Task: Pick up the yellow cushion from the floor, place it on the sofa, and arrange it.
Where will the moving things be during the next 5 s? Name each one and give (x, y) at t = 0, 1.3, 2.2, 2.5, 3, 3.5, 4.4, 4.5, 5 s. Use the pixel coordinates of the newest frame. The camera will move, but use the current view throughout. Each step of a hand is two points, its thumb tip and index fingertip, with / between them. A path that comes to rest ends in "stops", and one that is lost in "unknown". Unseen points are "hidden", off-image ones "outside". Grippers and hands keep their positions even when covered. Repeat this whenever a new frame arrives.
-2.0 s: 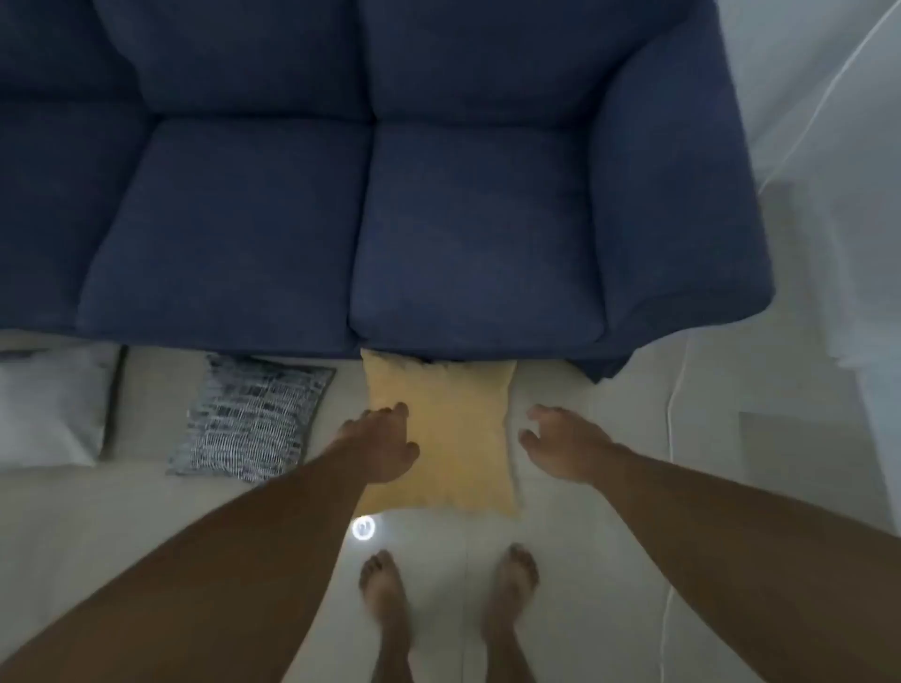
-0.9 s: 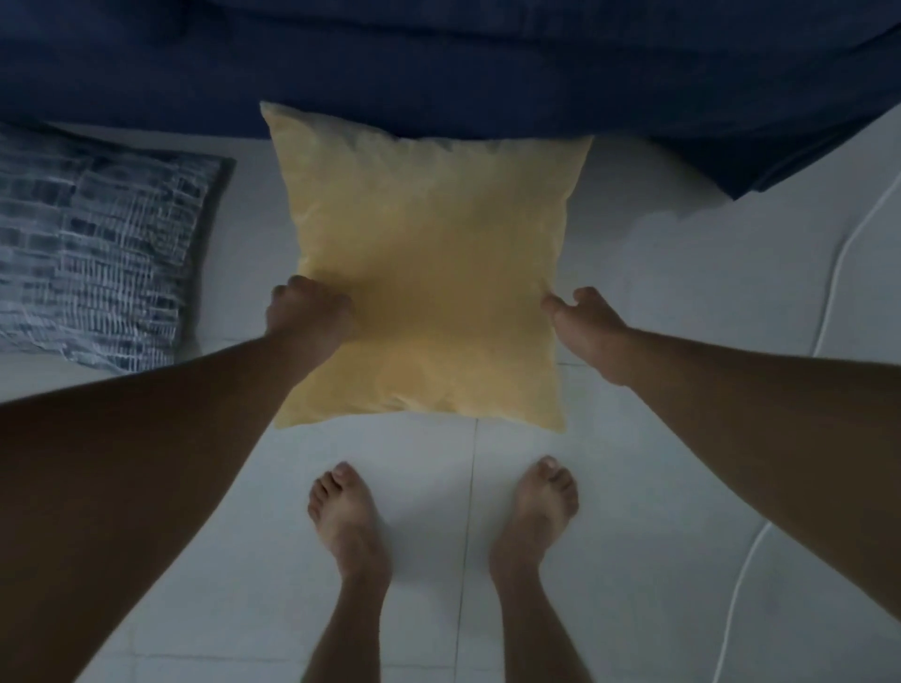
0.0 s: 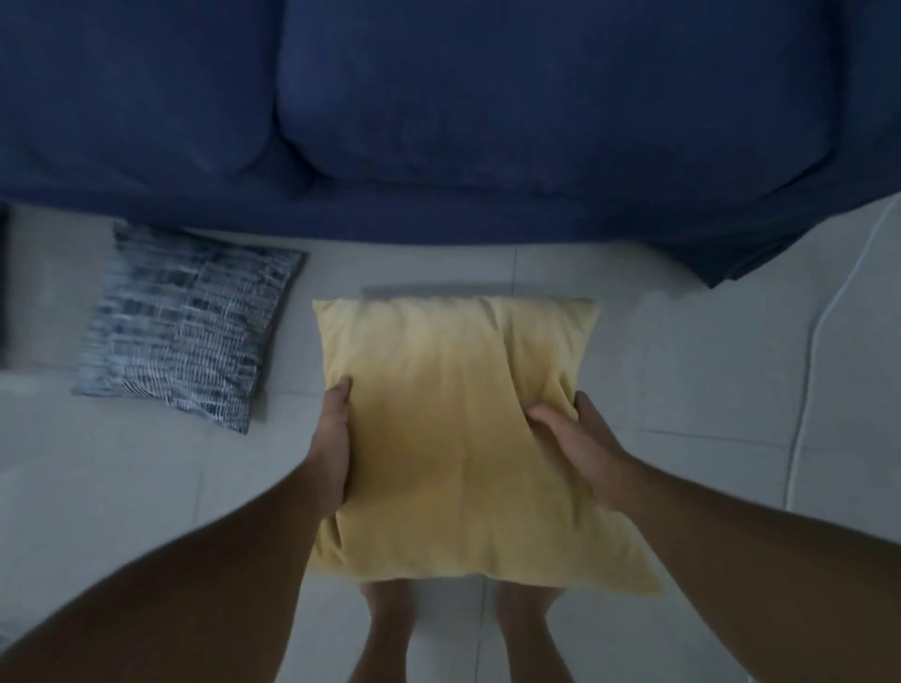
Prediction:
yellow cushion: (458, 439) outside outside outside outside outside outside outside outside

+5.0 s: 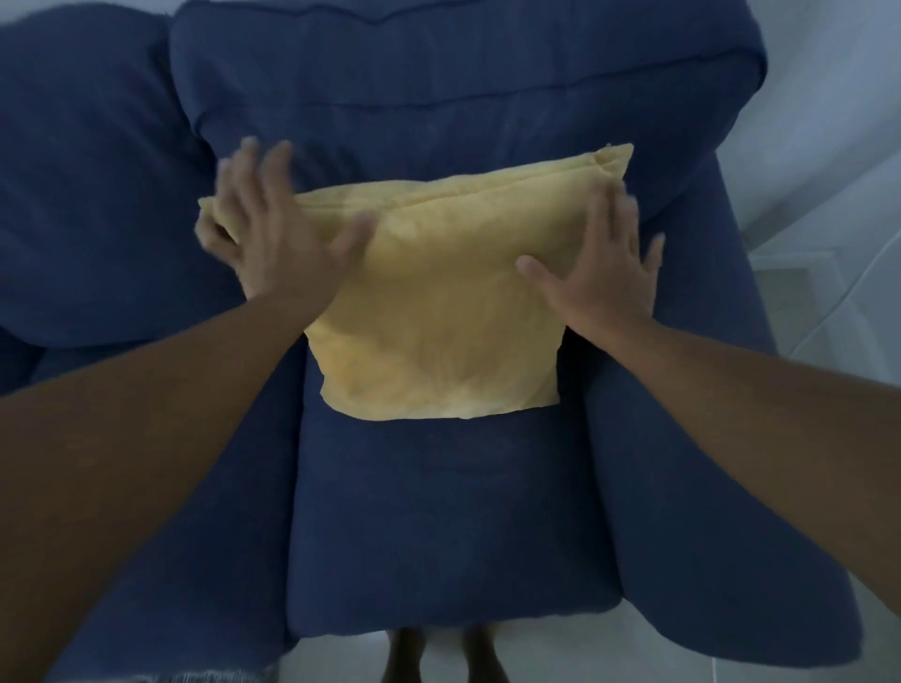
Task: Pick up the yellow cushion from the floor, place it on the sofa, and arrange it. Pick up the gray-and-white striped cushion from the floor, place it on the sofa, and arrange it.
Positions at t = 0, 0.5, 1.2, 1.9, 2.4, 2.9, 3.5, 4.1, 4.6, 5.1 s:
yellow cushion: (436, 289) (438, 281) (448, 285) (443, 291) (452, 272) stops
left hand: (369, 212)/(280, 151) (257, 172)/(260, 195) (348, 264)/(263, 254) (292, 264)/(273, 206) (254, 546)/(239, 528) outside outside outside outside outside
right hand: (521, 259)/(597, 180) (576, 209)/(594, 217) (565, 278)/(580, 280) (564, 271)/(585, 215) (467, 400)/(487, 406) (129, 629)/(176, 597) outside outside outside/(159, 674) (171, 664)/(204, 624)

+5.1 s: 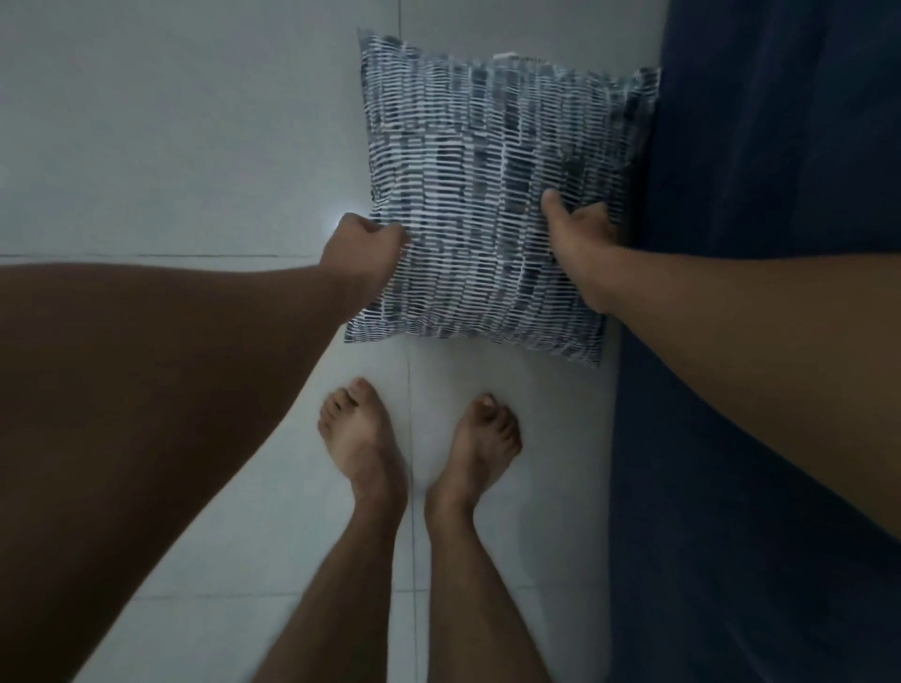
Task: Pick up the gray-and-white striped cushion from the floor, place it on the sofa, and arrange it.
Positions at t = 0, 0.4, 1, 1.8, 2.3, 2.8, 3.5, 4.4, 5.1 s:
gray-and-white striped cushion: (490, 204) (457, 243) (390, 229) hidden hidden hidden hidden outside outside
left hand: (402, 230)/(391, 250) (370, 209)/(381, 253) (163, 87)/(242, 158) unknown
right hand: (549, 183)/(575, 215) (501, 216)/(520, 257) (490, 94)/(566, 136) unknown

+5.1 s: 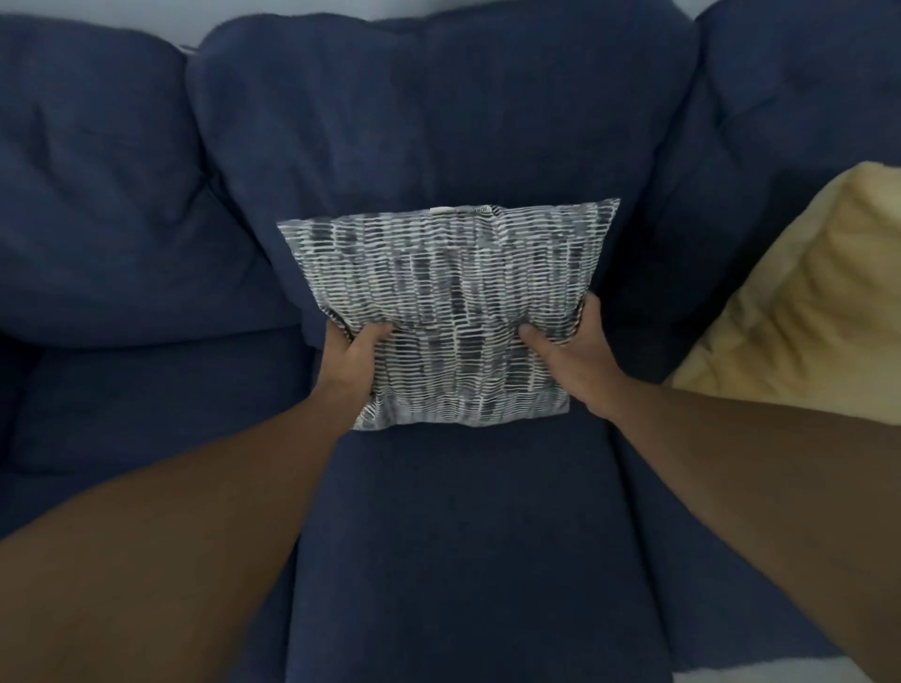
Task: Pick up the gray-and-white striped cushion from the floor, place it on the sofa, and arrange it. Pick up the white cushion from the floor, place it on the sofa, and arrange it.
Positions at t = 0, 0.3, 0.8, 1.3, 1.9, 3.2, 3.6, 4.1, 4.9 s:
left hand: (387, 321)/(368, 310) (385, 321)/(351, 308) (443, 293)/(425, 224) (310, 236)/(285, 243) (307, 221)/(310, 238) outside outside outside outside
right hand: (518, 326)/(560, 286) (535, 320)/(569, 285) (466, 299)/(462, 240) (584, 253)/(612, 257) (594, 235)/(583, 255) outside/(273, 627) outside outside outside

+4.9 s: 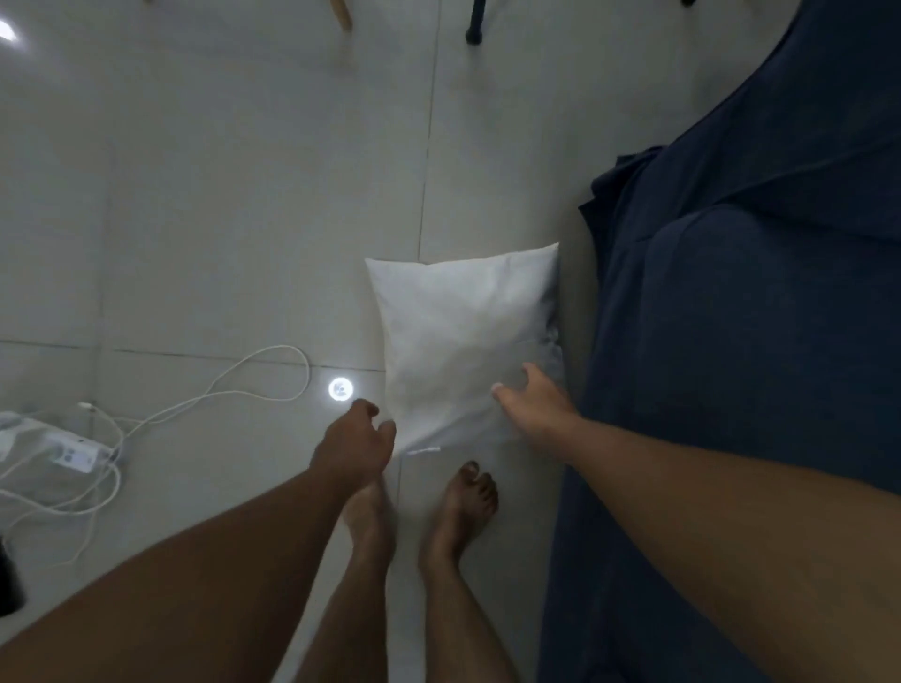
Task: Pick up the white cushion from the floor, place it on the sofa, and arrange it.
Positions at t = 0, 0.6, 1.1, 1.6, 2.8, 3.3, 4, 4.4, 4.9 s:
white cushion: (467, 349) (464, 347) (420, 381) (395, 374) hidden hidden hidden hidden outside
left hand: (390, 422)/(373, 414) (394, 366)/(380, 365) (361, 344)/(361, 357) (304, 309)/(313, 333) unknown
right hand: (496, 383)/(526, 363) (510, 331)/(538, 345) (472, 360)/(477, 378) (459, 309)/(468, 329) unknown

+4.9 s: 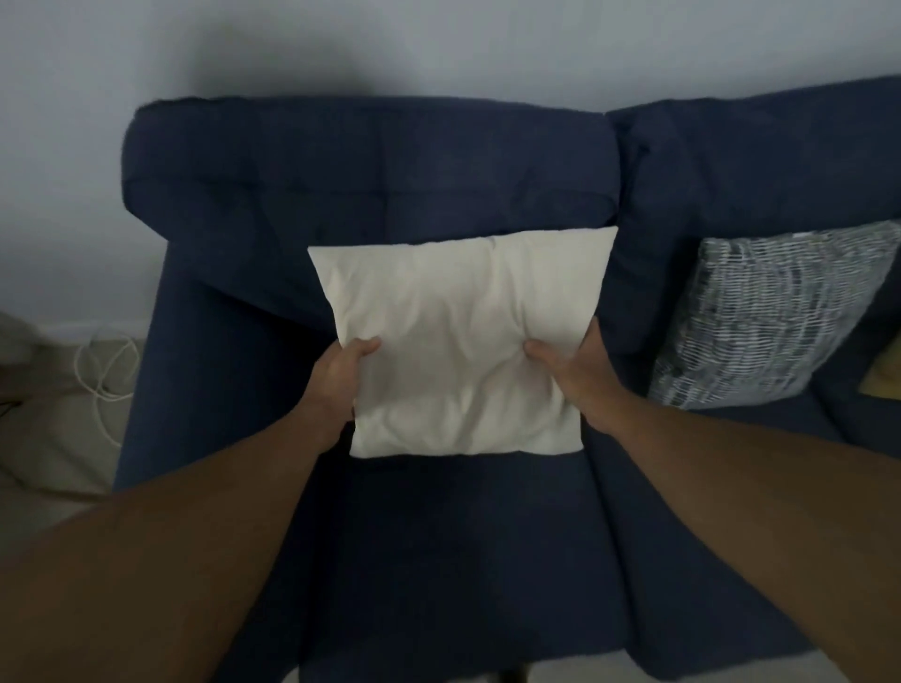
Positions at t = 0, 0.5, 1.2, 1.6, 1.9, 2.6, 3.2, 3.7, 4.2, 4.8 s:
white cushion: (465, 345) (450, 316) (460, 329) (450, 328) (445, 322) (446, 322) stops
left hand: (378, 340)/(378, 336) (371, 300)/(370, 303) (359, 263)/(349, 259) (327, 253)/(320, 256) (326, 235)/(292, 234) (340, 265)/(302, 267) (330, 260)/(332, 278) (347, 338)/(361, 349) (349, 303)/(357, 303) (357, 351)/(359, 370)
right hand: (522, 340)/(559, 308) (504, 327)/(539, 298) (555, 263)/(569, 251) (555, 244)/(555, 244) (547, 246)/(563, 231) (552, 274)/(570, 270) (556, 254)/(545, 266) (528, 373)/(535, 366) (523, 368)/(534, 359) (544, 421)/(564, 393)

